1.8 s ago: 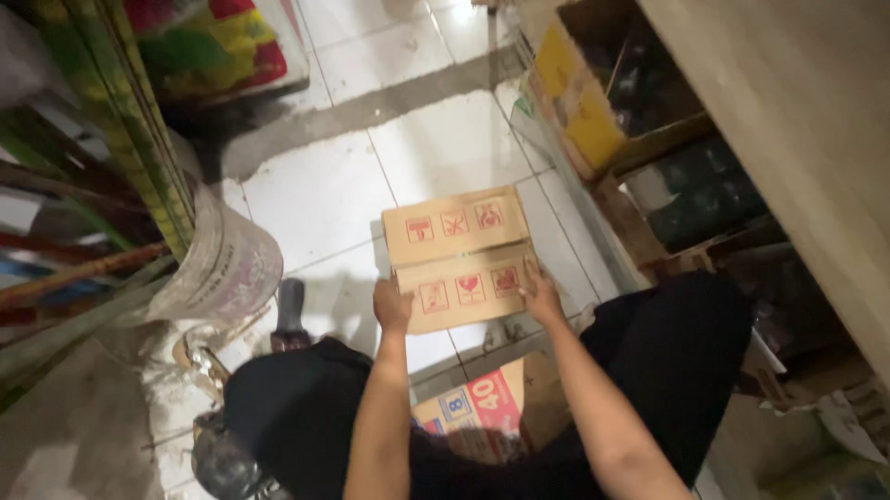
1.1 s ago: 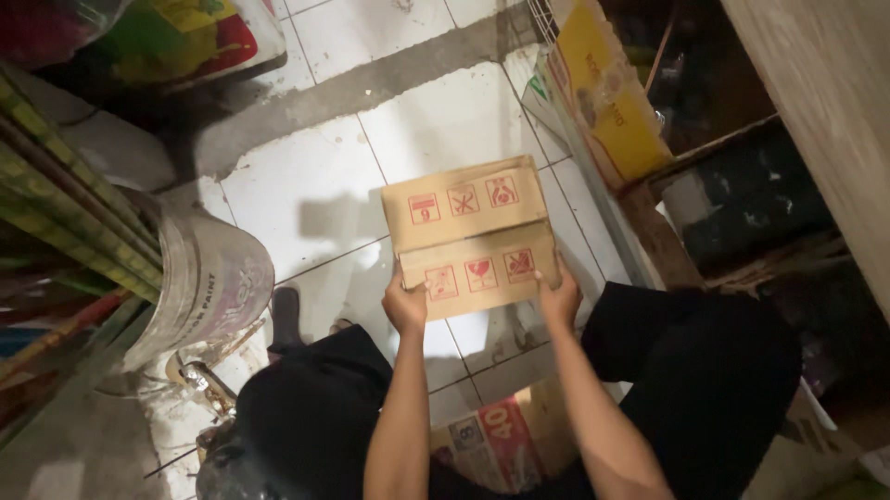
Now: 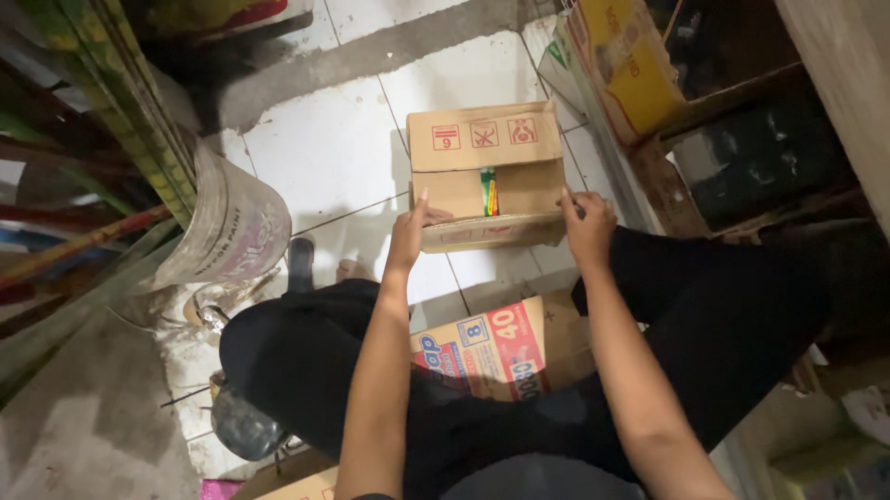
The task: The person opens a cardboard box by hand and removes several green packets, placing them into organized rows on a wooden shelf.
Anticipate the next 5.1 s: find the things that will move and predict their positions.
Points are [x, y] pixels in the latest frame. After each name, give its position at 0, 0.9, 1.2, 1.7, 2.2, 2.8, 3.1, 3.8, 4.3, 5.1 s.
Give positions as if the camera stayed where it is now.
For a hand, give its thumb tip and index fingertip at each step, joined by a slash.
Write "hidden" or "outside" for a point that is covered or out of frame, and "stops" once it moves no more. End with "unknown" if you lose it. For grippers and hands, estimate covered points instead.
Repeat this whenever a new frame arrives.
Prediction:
brown cardboard box: [488, 178] [490, 182] [490, 176] [497, 150] [495, 153] [491, 174] [497, 165] [488, 171] [494, 168] [473, 183]
left hand: [426, 197]/[446, 215] [468, 274]/[458, 211] [470, 219]/[455, 194] [462, 209]/[437, 157] [458, 210]/[436, 158] [450, 216]/[420, 178] [475, 214]/[452, 178] [407, 188]/[396, 186] [422, 201]/[405, 174] [414, 224]/[389, 200]
right hand: [563, 194]/[564, 199] [525, 263]/[521, 214] [508, 230]/[521, 206] [493, 84]/[504, 41] [494, 131]/[504, 82] [565, 205]/[561, 174] [544, 213]/[551, 178] [558, 192]/[580, 152] [571, 196]/[592, 149] [550, 191]/[565, 154]

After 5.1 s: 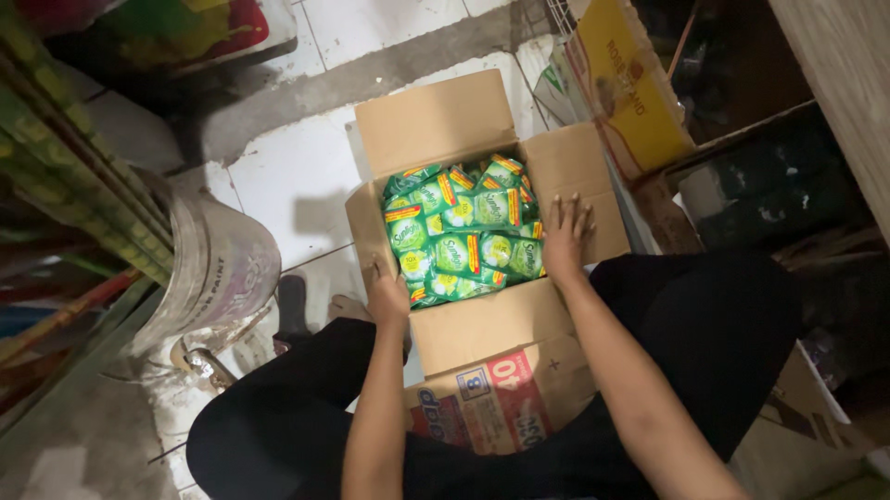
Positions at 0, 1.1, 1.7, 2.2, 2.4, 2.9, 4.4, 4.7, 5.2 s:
brown cardboard box: [462, 229] [469, 222] [501, 221] stops
green Sunlight packet: [448, 254] [448, 254] [448, 254] [476, 251] [505, 253] [799, 499] outside outside outside
left hand: [401, 275]/[374, 252] [406, 258]/[398, 236] [442, 244]/[426, 222] [474, 276]/[464, 249] [485, 263]/[462, 229] [657, 398]/[649, 339] outside outside outside
right hand: [543, 234]/[557, 197] [559, 230]/[562, 194] [519, 246]/[533, 212] [496, 244]/[502, 235] [516, 229]/[519, 221] [705, 350]/[701, 326] outside outside outside

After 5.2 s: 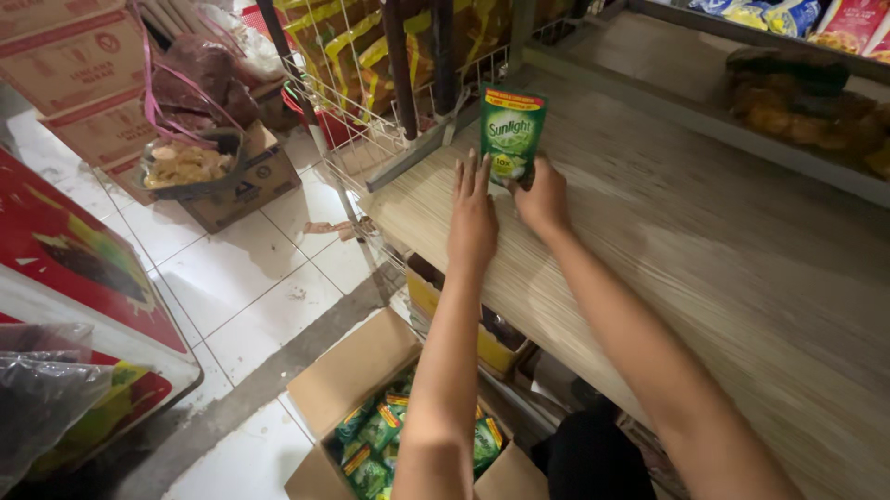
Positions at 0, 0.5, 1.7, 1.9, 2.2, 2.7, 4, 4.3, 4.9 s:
green Sunlight packet: [510, 137] [507, 116] [499, 87] [499, 87] [498, 88] [498, 88] [498, 88] hidden hidden
left hand: [485, 199]/[485, 154] [481, 199]/[479, 170] [482, 196]/[477, 170] [481, 195]/[476, 169] [480, 196]/[475, 168] [468, 216]/[468, 177] [435, 311]/[410, 281] [346, 421]/[325, 403] [383, 408]/[366, 406]
right hand: [505, 179]/[521, 161] [509, 154]/[520, 146] [514, 133]/[516, 119] [510, 133]/[515, 110] [513, 132]/[519, 116] [513, 148]/[517, 140] [449, 243]/[443, 227] [412, 410]/[408, 390] [425, 406]/[404, 403]

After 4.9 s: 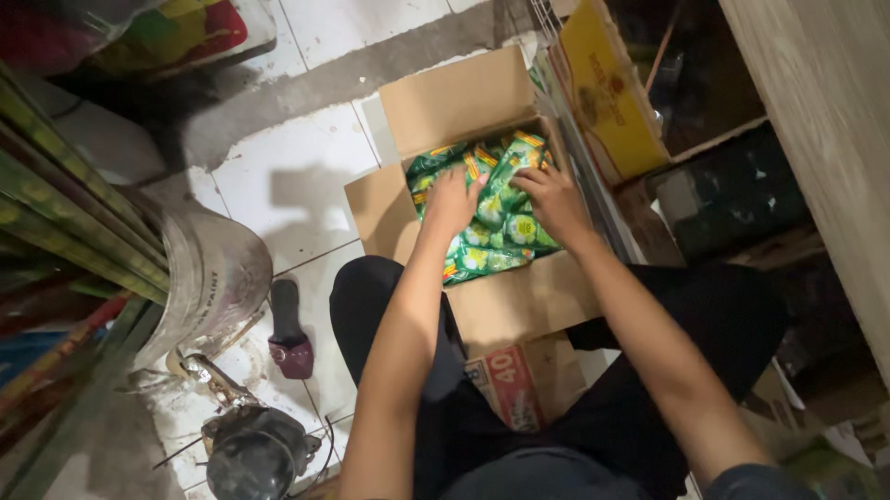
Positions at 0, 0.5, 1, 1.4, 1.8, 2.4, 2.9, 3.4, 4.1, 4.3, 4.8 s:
green Sunlight packet: [506, 181] [506, 178] [471, 187] [482, 282] [539, 338] [519, 283] [589, 351] [527, 311] [468, 326] [437, 302] [459, 293]
green Sunlight packet: hidden [536, 240] [542, 241] [616, 272] [716, 432] [675, 386] [644, 380] [602, 355] [548, 343] [517, 310] [534, 295]
left hand: [486, 180]/[465, 169] [512, 182]/[513, 174] [474, 212]/[465, 180] [470, 325]/[471, 263] [525, 367]/[530, 306] [506, 310]/[503, 258] [626, 414]/[621, 345] [575, 344]/[568, 301] [524, 363]/[512, 310] [497, 341]/[483, 290] [515, 332]/[503, 277]
right hand: [533, 199]/[514, 185] [556, 221]/[567, 186] [553, 240]/[557, 231] [646, 271]/[668, 247] [778, 399]/[783, 380] [702, 368]/[693, 328] [693, 301]/[678, 274] [664, 405]/[689, 325] [589, 423]/[621, 361] [572, 417]/[589, 348] [590, 367]/[598, 336]

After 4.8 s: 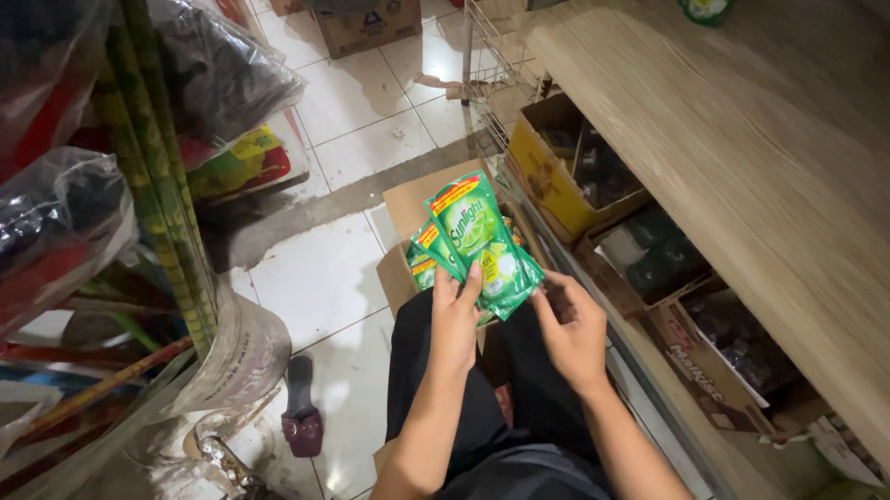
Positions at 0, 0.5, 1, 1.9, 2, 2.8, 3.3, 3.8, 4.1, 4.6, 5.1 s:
green Sunlight packet: [437, 250] [439, 244] [437, 248] [445, 245] [443, 245] [550, 158] [546, 179] [576, 194] [580, 206] [600, 139] outside
green Sunlight packet: [485, 244] [488, 244] [485, 240] [497, 249] [496, 249] [666, 35] outside outside outside outside outside
left hand: [475, 265]/[466, 242] [478, 267]/[465, 240] [471, 264]/[461, 236] [486, 273]/[469, 244] [484, 273]/[468, 243] [532, 165]/[535, 149] [531, 179]/[529, 168] [560, 196]/[559, 190] [563, 204]/[551, 198] [583, 146]/[580, 127] outside
right hand: [534, 293]/[536, 273] [533, 299]/[533, 280] [527, 306]/[520, 281] [528, 308]/[522, 294] [524, 308]/[519, 295] [685, 70]/[668, 77] [690, 21]/[705, 16] [707, 22]/[700, 30] [710, 22]/[701, 28] outside [683, 16]/[685, 9]

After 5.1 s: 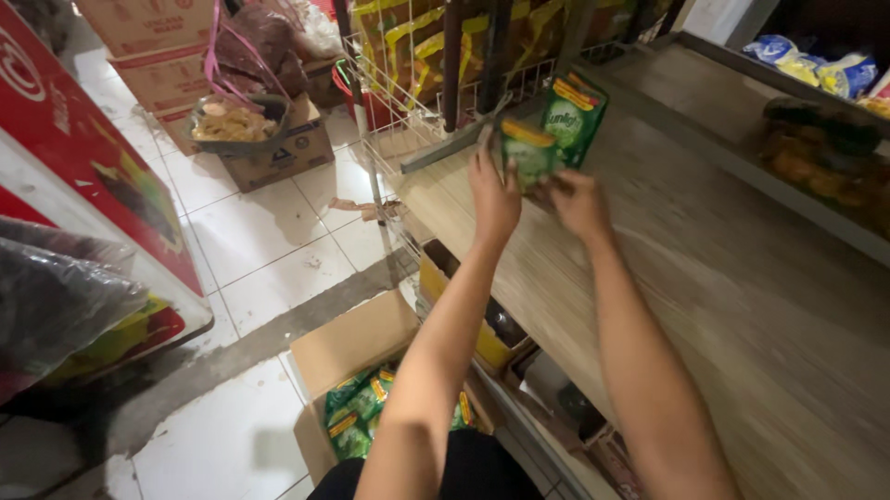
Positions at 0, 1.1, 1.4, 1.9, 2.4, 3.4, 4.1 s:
green Sunlight packet: [526, 156] [554, 133] [550, 131] [552, 158] stops
green Sunlight packet: hidden hidden hidden hidden hidden [421, 373] [373, 358]
left hand: [513, 157]/[490, 123] [537, 204]/[532, 162] [533, 203]/[527, 163] [462, 328]/[447, 294] [380, 407]/[367, 376] [361, 361]/[365, 353] [371, 363]/[375, 359]
right hand: [542, 176]/[544, 167] [557, 175]/[554, 176] [552, 178]/[555, 176] [497, 214]/[489, 204] [385, 424]/[379, 405] [409, 402]/[426, 399] [419, 365]/[420, 358]

